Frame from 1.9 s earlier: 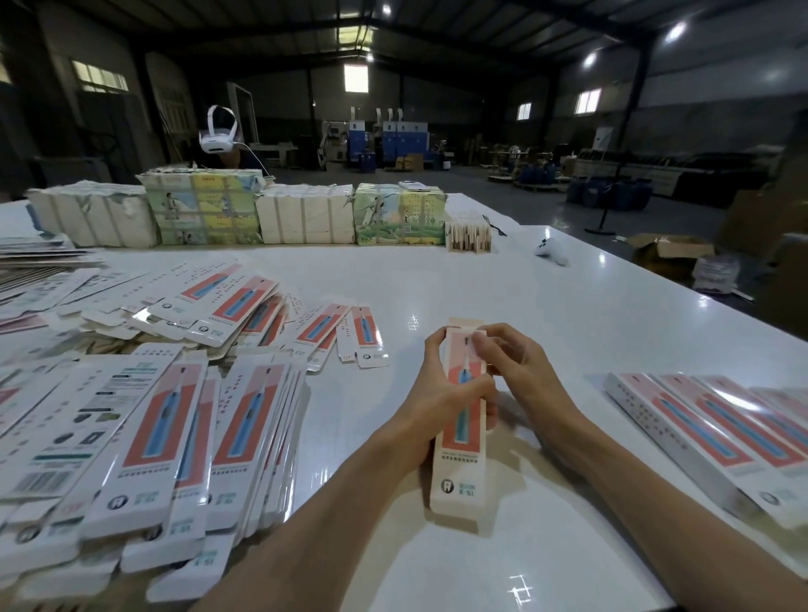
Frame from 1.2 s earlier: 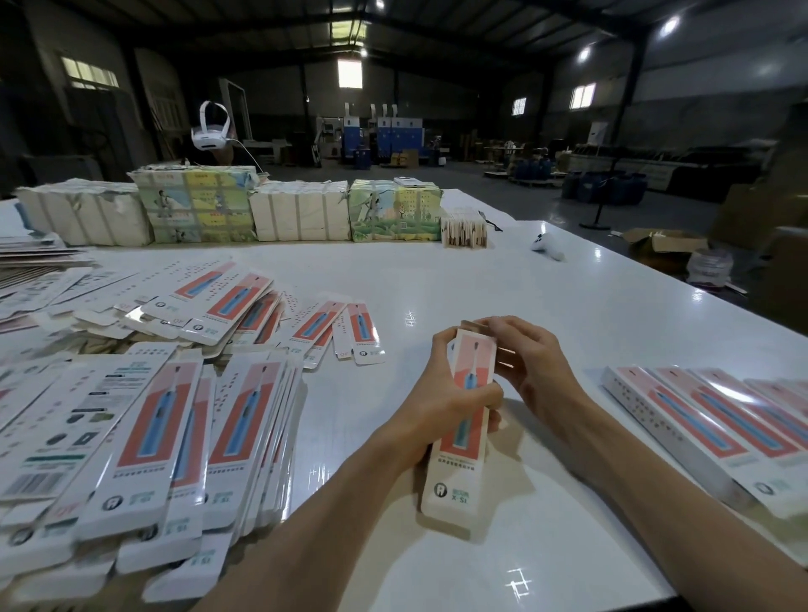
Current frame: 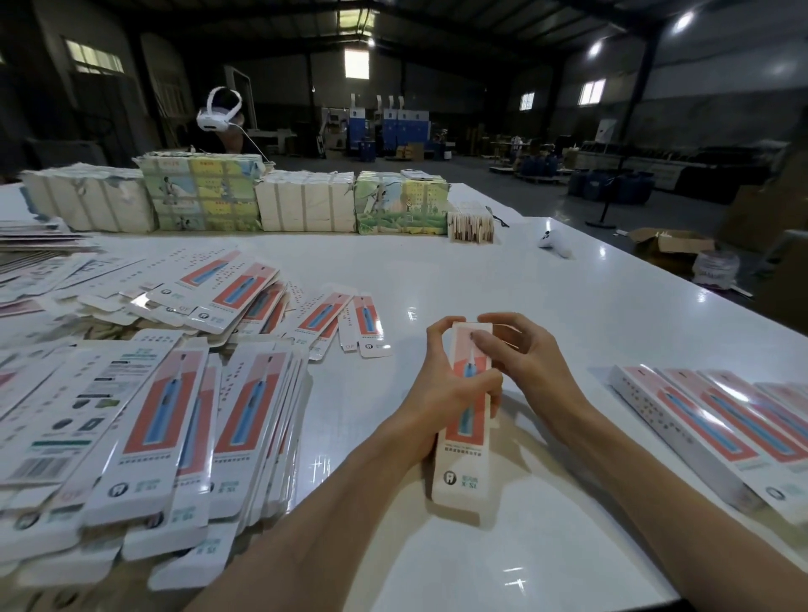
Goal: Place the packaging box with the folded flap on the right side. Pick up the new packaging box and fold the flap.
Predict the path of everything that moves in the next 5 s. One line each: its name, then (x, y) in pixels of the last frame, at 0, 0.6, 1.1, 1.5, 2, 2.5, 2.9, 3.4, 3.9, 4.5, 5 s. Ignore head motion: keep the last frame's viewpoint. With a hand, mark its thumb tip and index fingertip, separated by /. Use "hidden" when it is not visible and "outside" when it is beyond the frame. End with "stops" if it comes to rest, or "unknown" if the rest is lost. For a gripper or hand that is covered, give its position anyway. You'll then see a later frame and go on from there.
white and pink toothbrush box: (465, 416) (475, 413) (521, 401) (685, 441) (724, 435) stops
white and pink toothbrush box: (88, 408) (88, 408) (88, 408) (88, 408) (88, 408) (88, 408) (88, 408) (70, 419) (79, 311) (474, 389) (472, 402)
left hand: (500, 375)/(463, 318) (487, 368)/(481, 357) (462, 323)/(495, 336) (505, 404)/(521, 406) (504, 406)/(522, 407) (405, 319)/(404, 319) (172, 359)/(149, 356) (165, 386)/(106, 390) (141, 281)/(115, 301) (451, 341)/(462, 347) (422, 326)/(467, 352)
right hand: (480, 329)/(482, 317) (481, 331)/(473, 314) (464, 367)/(471, 332) (613, 400)/(619, 378) (563, 357)/(573, 339) (509, 356)/(500, 352) (504, 360)/(491, 361) (498, 365)/(487, 370) (494, 363)/(483, 370) (513, 321)/(494, 344) (475, 345)/(492, 352)

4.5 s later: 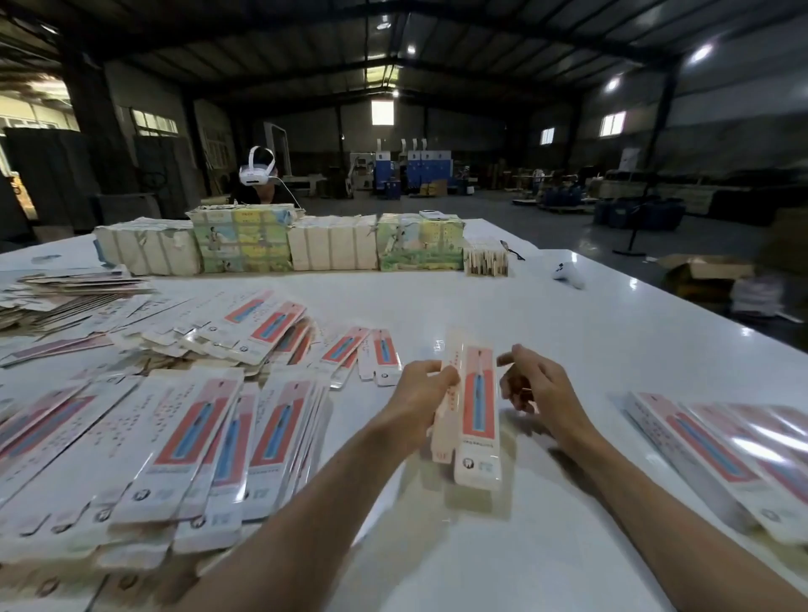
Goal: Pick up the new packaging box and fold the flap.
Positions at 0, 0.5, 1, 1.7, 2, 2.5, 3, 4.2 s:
white and pink toothbrush box: (470, 410) (466, 421) (462, 436) (451, 425) (461, 424) (458, 432) (460, 437) (443, 433)
left hand: (456, 369)/(467, 375) (430, 355)/(471, 379) (456, 360)/(483, 394) (451, 363)/(465, 379) (451, 348)/(458, 340) (502, 405)/(465, 349) (509, 414)/(479, 361) (492, 406)/(462, 353)
right hand: (513, 350)/(497, 371) (478, 372)/(495, 379) (480, 363)/(477, 361) (479, 359)/(486, 340) (486, 357)/(486, 344) (505, 349)/(489, 354) (502, 358)/(488, 357) (483, 365)/(477, 352)

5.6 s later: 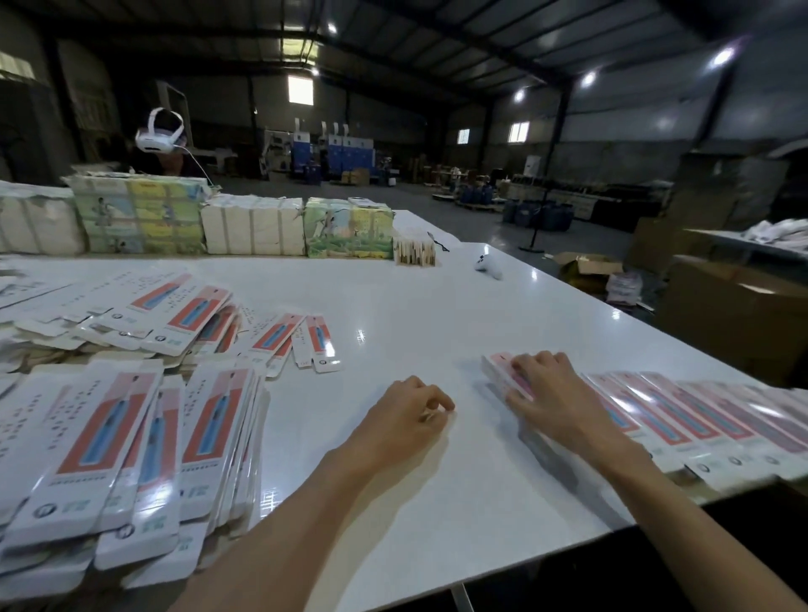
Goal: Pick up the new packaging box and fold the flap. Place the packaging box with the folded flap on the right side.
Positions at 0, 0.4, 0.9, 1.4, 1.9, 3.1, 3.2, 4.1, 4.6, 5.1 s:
white and pink toothbrush box: (545, 404) (602, 423) (593, 395) stops
white and pink toothbrush box: (91, 437) (91, 437) (91, 437) (91, 437) (82, 444) (409, 410) (412, 408) (392, 394) (402, 400) (403, 406)
left hand: (440, 410)/(451, 407) (444, 409)/(453, 406) (420, 392)/(426, 412) (239, 329)/(228, 336) (156, 404)/(92, 381) (410, 363)/(407, 374) (408, 365)/(406, 373) (377, 336)/(409, 363) (385, 331)/(395, 321) (435, 381)/(394, 332)
right hand: (504, 389)/(512, 369) (568, 398)/(577, 382) (423, 355)/(414, 362) (432, 363)/(419, 367) (434, 364)/(420, 368) (414, 346)/(406, 333) (409, 351)/(402, 340) (409, 338)/(412, 321) (413, 334)/(418, 327) (412, 340)/(408, 339)

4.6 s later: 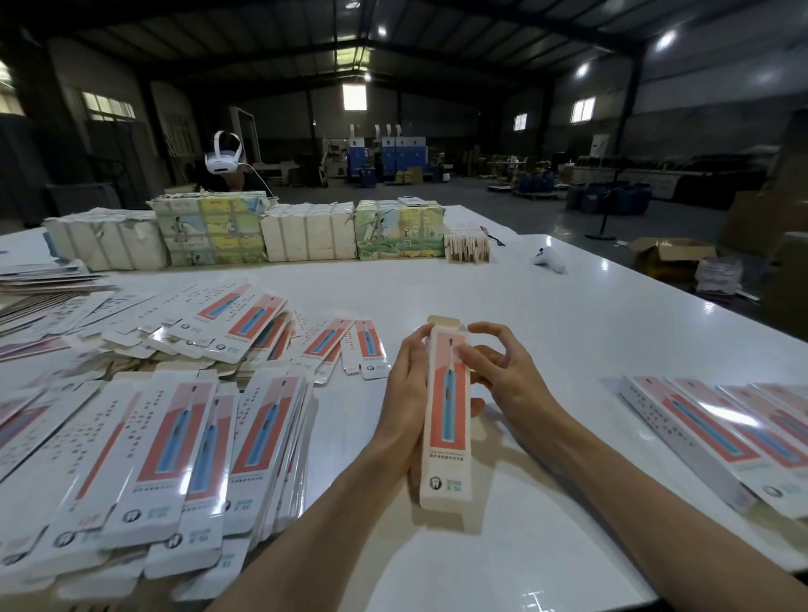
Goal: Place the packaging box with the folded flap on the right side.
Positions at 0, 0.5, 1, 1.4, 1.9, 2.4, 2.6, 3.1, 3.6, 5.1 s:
white and pink toothbrush box: (448, 414) (450, 420) (451, 428) (449, 429) (453, 432) (447, 427) (443, 424) (453, 413) (475, 402) (696, 433)
left hand: (430, 337)/(441, 327) (486, 392)/(440, 338) (492, 405)/(456, 347) (490, 407)/(452, 344) (490, 412)/(449, 340) (484, 401)/(447, 338) (477, 395)/(439, 337) (462, 371)/(450, 367) (452, 347)/(477, 361) (381, 332)/(376, 330)
right hand: (460, 340)/(467, 332) (459, 347)/(456, 345) (479, 341)/(467, 341) (479, 333)/(463, 342) (482, 344)/(468, 347) (466, 350)/(460, 333) (463, 352)/(458, 338) (458, 354)/(455, 330) (456, 384)/(463, 348) (488, 380)/(477, 386)

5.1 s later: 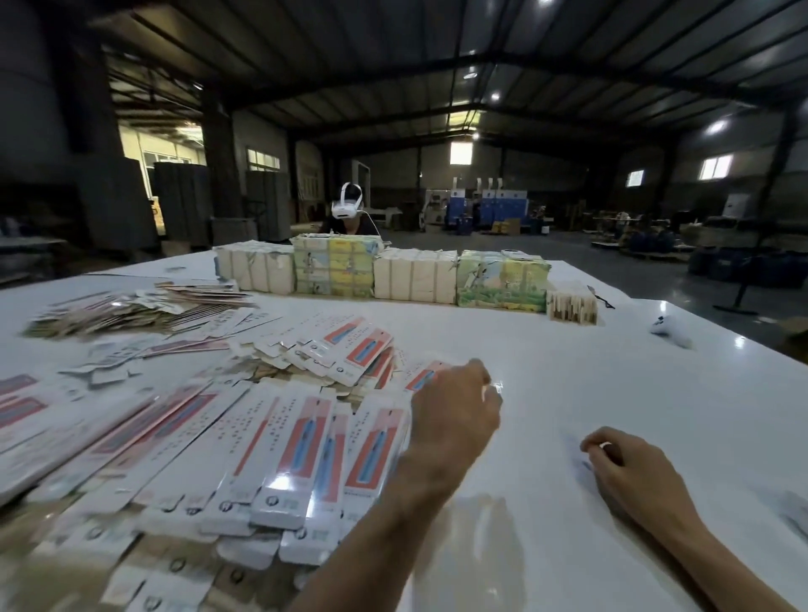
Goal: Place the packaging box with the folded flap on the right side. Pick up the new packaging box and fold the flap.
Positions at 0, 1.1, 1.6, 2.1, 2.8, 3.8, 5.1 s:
white and pink toothbrush box: (295, 449) (298, 447) (505, 394) (547, 459) (565, 480) (561, 466) (566, 493)
left hand: (492, 381)/(485, 378) (336, 431)/(292, 416) (508, 335)/(516, 356) (507, 395)/(556, 424) (545, 396)/(584, 441) (561, 399)/(548, 372) (604, 484)/(562, 404)
right hand: (597, 452)/(584, 457) (589, 455)/(579, 463) (586, 455)/(576, 462) (601, 421)/(593, 403) (582, 395)/(569, 406) (571, 400)/(574, 395) (589, 401)/(574, 404)

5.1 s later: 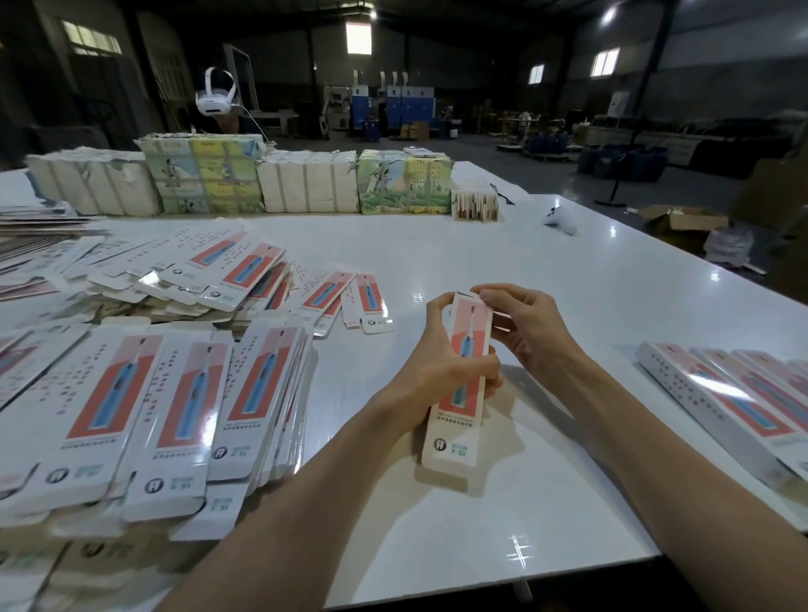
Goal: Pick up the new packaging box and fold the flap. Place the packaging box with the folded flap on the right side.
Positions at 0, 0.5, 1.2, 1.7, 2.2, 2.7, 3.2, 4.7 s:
white and pink toothbrush box: (460, 381) (465, 382) (447, 375) (471, 372) (698, 408) (726, 391) stops
white and pink toothbrush box: (101, 401) (101, 401) (101, 401) (101, 401) (101, 401) (101, 401) (101, 401) (246, 267)
left hand: (498, 365)/(460, 298) (503, 363)/(452, 285) (487, 352)/(447, 292) (444, 287)/(475, 306) (498, 378)/(512, 378) (482, 368)/(500, 383) (433, 313)/(430, 320) (279, 238)/(267, 245)
right hand: (485, 291)/(471, 296) (492, 294)/(474, 300) (470, 300)/(461, 296) (442, 350)/(451, 303) (641, 372)/(654, 355) (537, 312)/(542, 307) (468, 321)/(451, 324) (460, 323)/(444, 327)

